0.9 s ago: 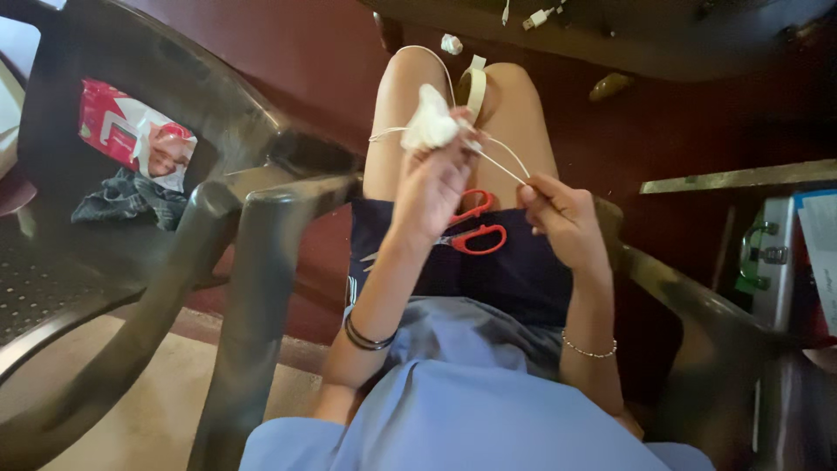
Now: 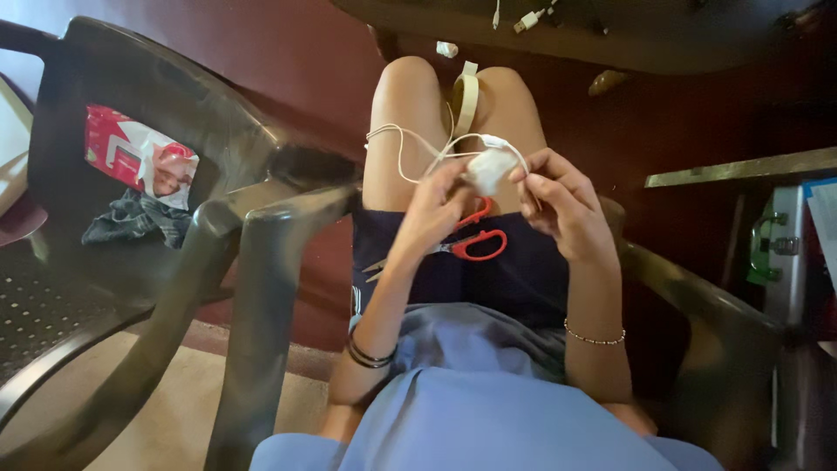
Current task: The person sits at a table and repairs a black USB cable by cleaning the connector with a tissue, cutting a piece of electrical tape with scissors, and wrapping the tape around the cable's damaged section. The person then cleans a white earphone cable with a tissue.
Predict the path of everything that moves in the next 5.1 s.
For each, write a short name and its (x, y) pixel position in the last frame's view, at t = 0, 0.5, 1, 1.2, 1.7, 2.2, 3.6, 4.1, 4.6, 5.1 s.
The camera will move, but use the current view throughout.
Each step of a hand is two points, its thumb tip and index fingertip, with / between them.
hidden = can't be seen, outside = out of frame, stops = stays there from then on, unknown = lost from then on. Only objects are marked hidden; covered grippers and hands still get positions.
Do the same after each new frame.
crumpled white tissue: (489, 169) (499, 147) (484, 138) (475, 125) (464, 130) (496, 152) (447, 114) (504, 150) (474, 142) (488, 166)
white earphone cable: (458, 141) (451, 126) (447, 119) (443, 108) (495, 135) (453, 147) (481, 150) (466, 120) (497, 152) (458, 138)
left hand: (466, 180)/(478, 160) (490, 146)/(501, 142) (473, 132)/(479, 128) (466, 122)/(473, 121) (459, 143)/(465, 123) (491, 165)/(493, 145) (445, 126)/(458, 117) (502, 177)/(503, 154) (458, 156)/(475, 141) (493, 183)/(499, 172)
right hand: (536, 179)/(522, 181) (519, 174)/(514, 190) (515, 198)/(505, 169) (505, 185)/(511, 158) (518, 173)/(507, 157) (507, 178)/(519, 166) (516, 184)/(505, 189) (516, 186)/(504, 180) (535, 171)/(520, 180) (521, 177)/(510, 180)

